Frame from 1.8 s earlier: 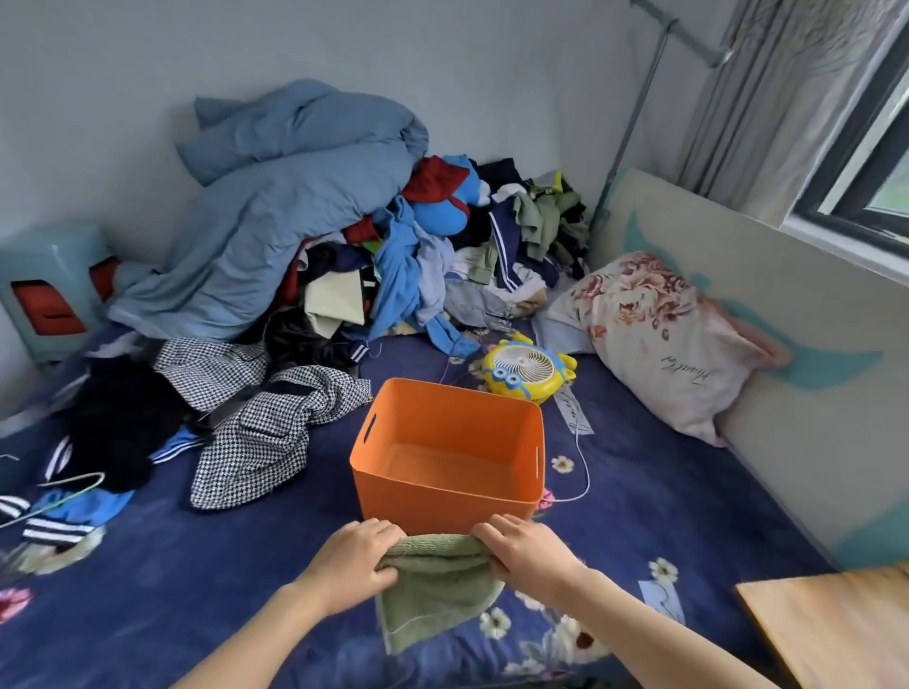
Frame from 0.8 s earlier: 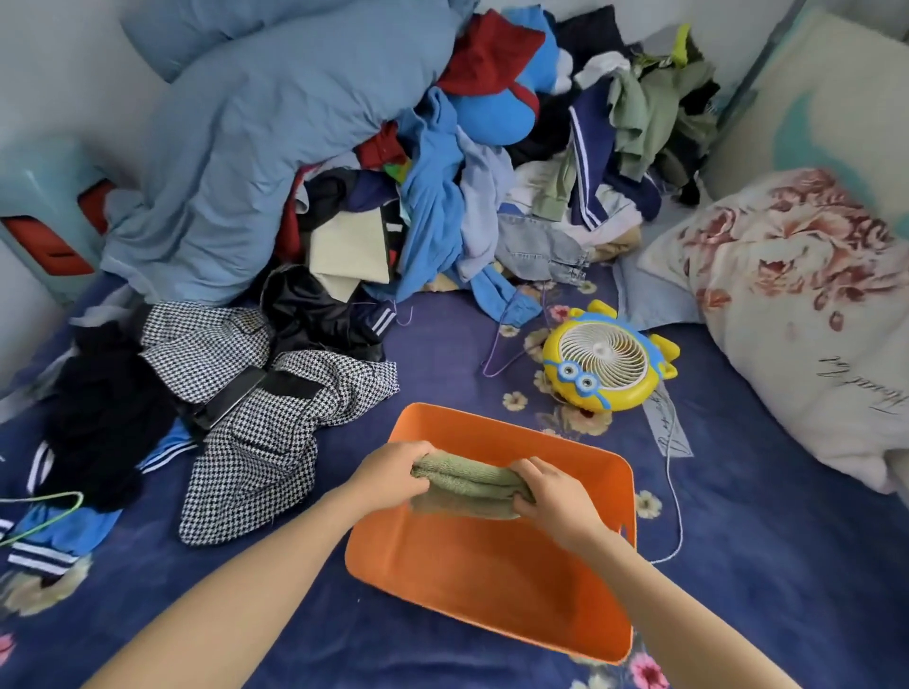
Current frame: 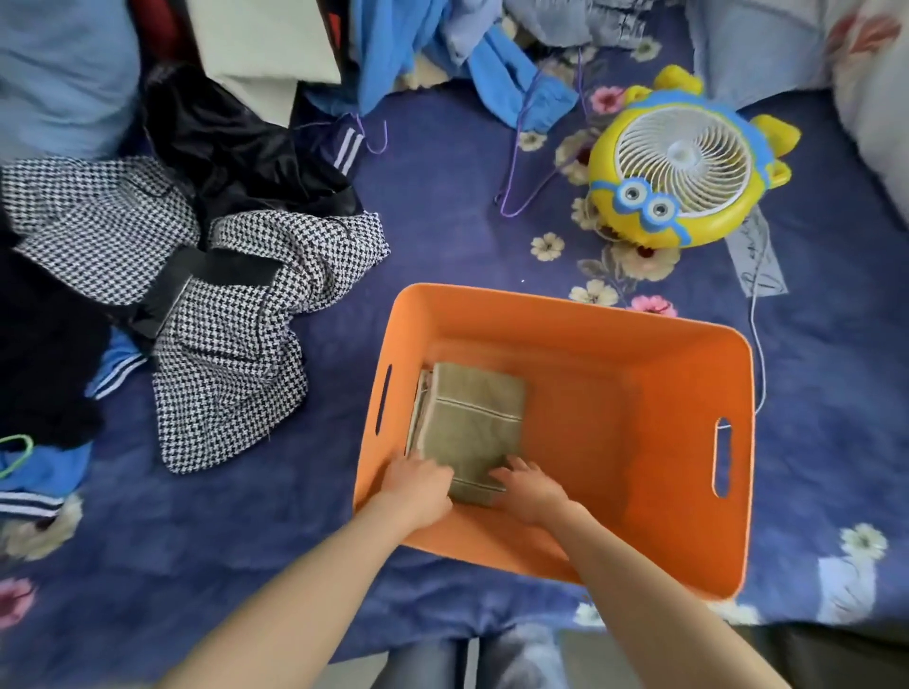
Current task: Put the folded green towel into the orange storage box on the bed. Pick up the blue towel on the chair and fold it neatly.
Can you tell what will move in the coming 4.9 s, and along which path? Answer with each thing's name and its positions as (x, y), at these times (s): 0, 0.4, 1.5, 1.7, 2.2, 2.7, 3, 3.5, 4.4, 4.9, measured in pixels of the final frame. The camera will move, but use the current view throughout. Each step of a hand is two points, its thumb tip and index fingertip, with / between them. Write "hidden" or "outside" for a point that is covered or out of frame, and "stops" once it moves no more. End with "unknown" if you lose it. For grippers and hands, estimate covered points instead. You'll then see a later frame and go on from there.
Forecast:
folded green towel: (470, 430) (453, 469) (453, 469) (453, 469) hidden hidden hidden hidden hidden hidden
left hand: (441, 490)/(438, 479) (426, 465)/(417, 467) outside unknown
right hand: (490, 492)/(486, 466) (563, 453)/(553, 422) outside outside outside unknown

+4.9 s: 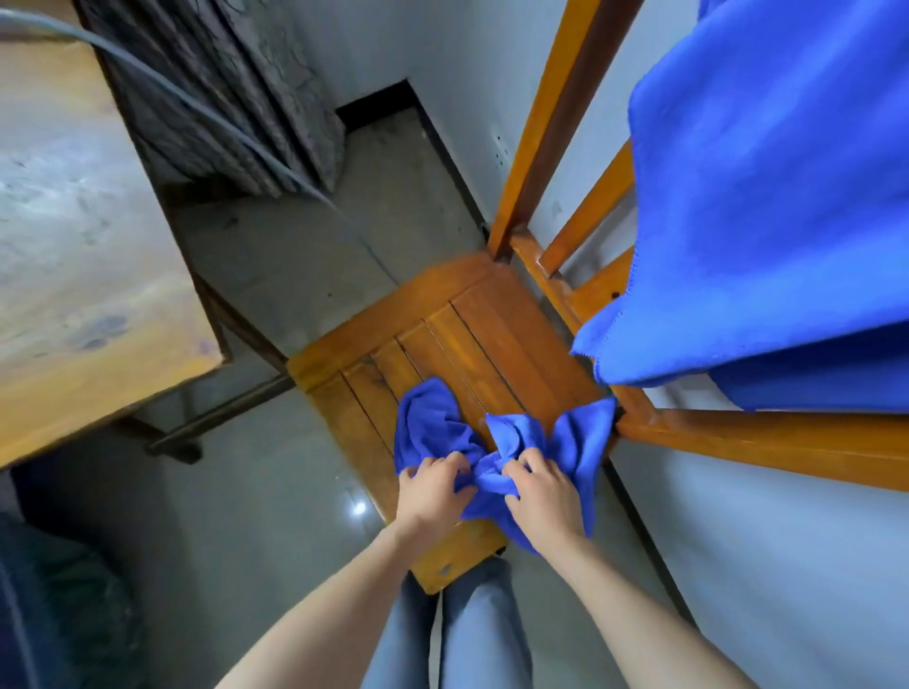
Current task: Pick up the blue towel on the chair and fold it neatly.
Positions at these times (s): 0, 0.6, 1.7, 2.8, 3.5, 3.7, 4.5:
blue towel: (494, 462) (410, 493) outside (221, 621) (211, 610) (291, 594) outside
left hand: (468, 478)/(464, 463) (374, 432)/(386, 384) (94, 358)/(102, 331) (140, 454)/(164, 447) outside (6, 523)/(34, 459) outside
right hand: (515, 540)/(508, 500) (466, 496)/(470, 435) unknown

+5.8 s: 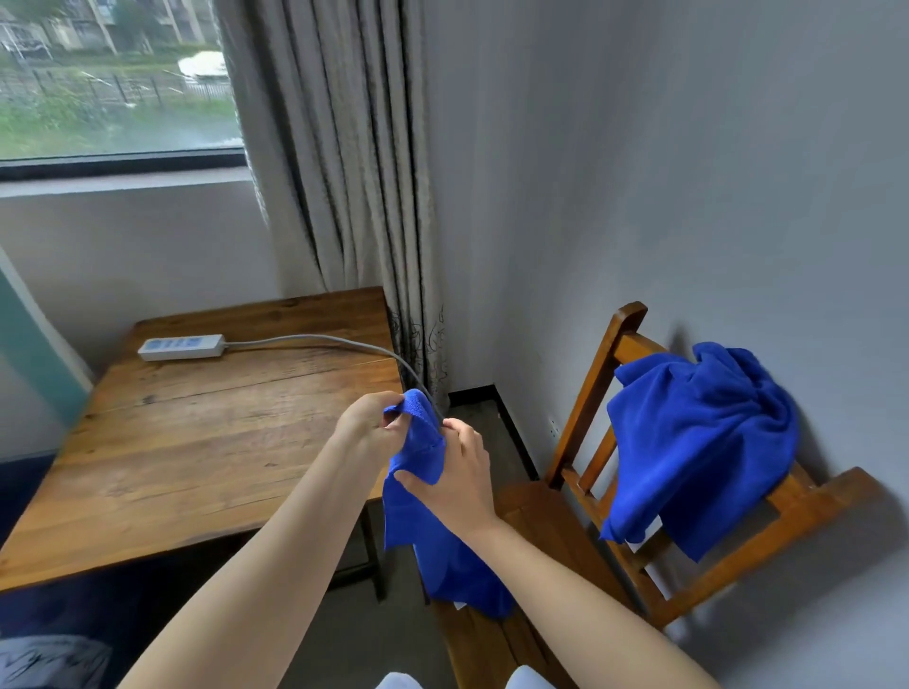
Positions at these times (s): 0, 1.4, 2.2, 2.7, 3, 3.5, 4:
blue towel: (430, 526) (441, 518) (486, 404) (531, 378) (597, 569) outside (565, 676)
left hand: (406, 394)/(402, 398) (401, 399)/(405, 404) (391, 268)/(391, 266) (400, 248)/(411, 249) (420, 523)/(438, 530) outside outside
right hand: (395, 464)/(421, 434) (469, 491)/(483, 492) (628, 270)/(628, 271) (724, 231)/(723, 235) (762, 435)/(763, 436) (765, 677)/(770, 688) (707, 623)/(693, 622)

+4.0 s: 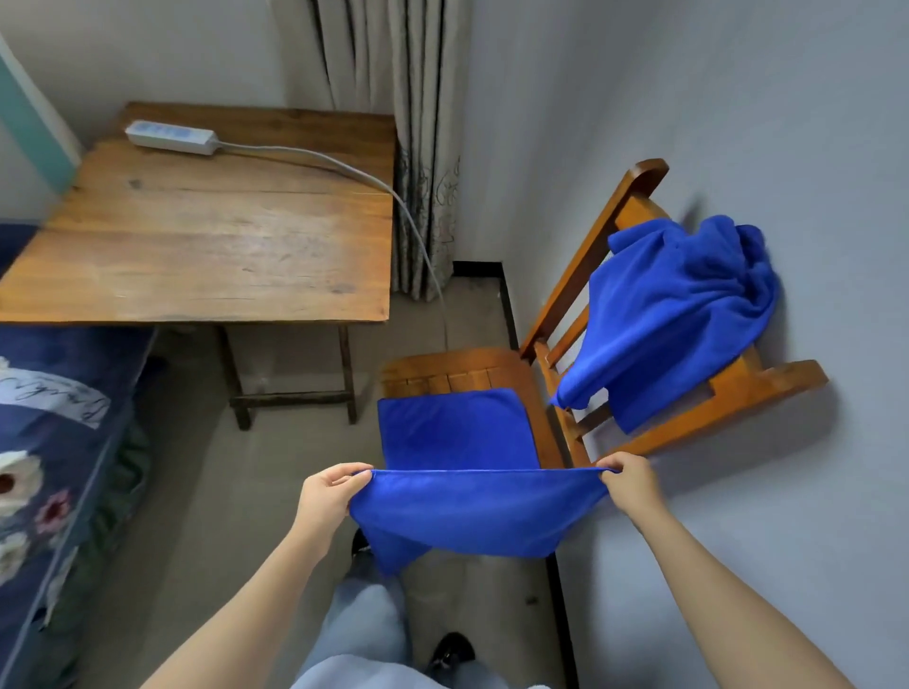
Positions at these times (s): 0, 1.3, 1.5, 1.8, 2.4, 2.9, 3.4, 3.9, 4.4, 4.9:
blue towel: (466, 480) (452, 455) (451, 455) (447, 452) (438, 311) (439, 425) (447, 428) (450, 427) (451, 435) (451, 438)
left hand: (370, 477)/(376, 473) (377, 401)/(381, 400) (378, 400)/(382, 399) (374, 402)/(375, 397) (344, 337)/(342, 331) (347, 470)/(348, 463) (361, 442)/(362, 434) (386, 394)/(364, 388) (413, 443)/(411, 424) (412, 514)/(414, 487)
right hand: (608, 474)/(595, 471) (518, 392)/(522, 392) (512, 400)/(505, 378) (515, 392)/(518, 393) (541, 296)/(538, 290) (517, 449)/(514, 449) (532, 434)/(527, 431) (523, 413)/(538, 406) (518, 450)/(530, 442) (517, 461)/(519, 463)

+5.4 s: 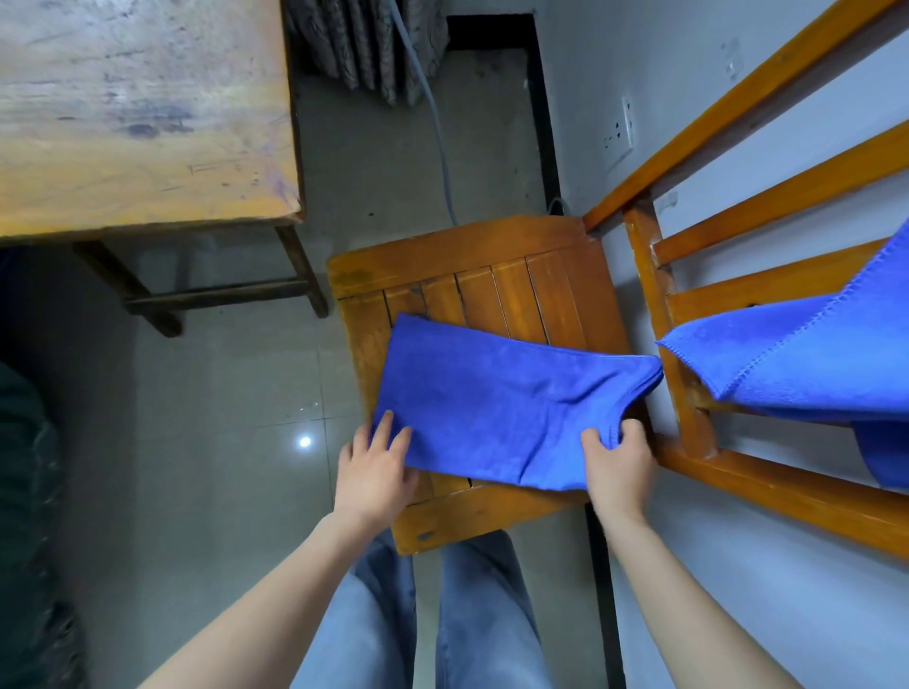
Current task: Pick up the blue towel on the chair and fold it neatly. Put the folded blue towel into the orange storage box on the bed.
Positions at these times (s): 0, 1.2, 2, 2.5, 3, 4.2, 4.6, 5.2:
blue towel: (500, 408) (446, 390) (444, 388) (490, 396) hidden hidden hidden hidden
left hand: (412, 460)/(405, 421) (401, 445)/(396, 409) (408, 478)/(421, 412) (412, 419)/(433, 395) unknown
right hand: (593, 429)/(602, 440) (467, 474)/(465, 436) (493, 479)/(474, 443) (558, 425)/(523, 402) unknown

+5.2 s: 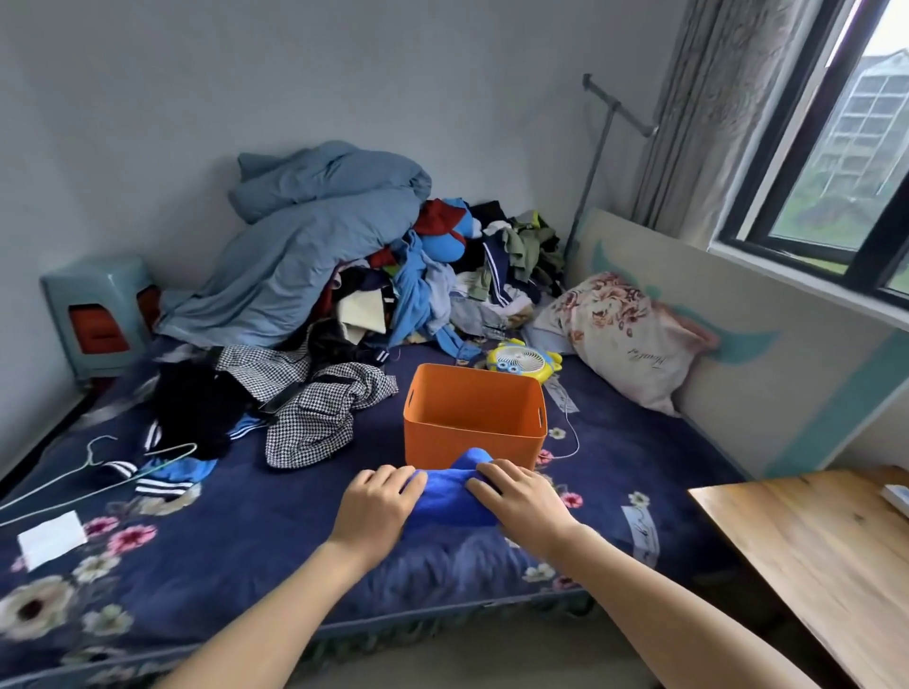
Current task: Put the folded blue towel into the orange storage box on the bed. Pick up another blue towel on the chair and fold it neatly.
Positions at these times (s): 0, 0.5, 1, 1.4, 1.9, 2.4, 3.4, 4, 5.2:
blue towel: (450, 493) (470, 415) (474, 408) (469, 376) (468, 405) (442, 435) (441, 442) (441, 442) hidden
left hand: (397, 494)/(419, 474) (433, 417)/(446, 404) (441, 440)/(453, 397) (435, 400)/(447, 370) (433, 419)/(445, 405) (423, 445)/(427, 437) (427, 411)/(424, 406) (488, 359)/(492, 353) outside
right hand: (503, 518)/(475, 482) (502, 413)/(490, 402) (504, 408)/(495, 392) (500, 392)/(486, 370) (493, 402)/(484, 394) (463, 451)/(451, 441) (494, 391)/(490, 388) (561, 381)/(563, 369) outside

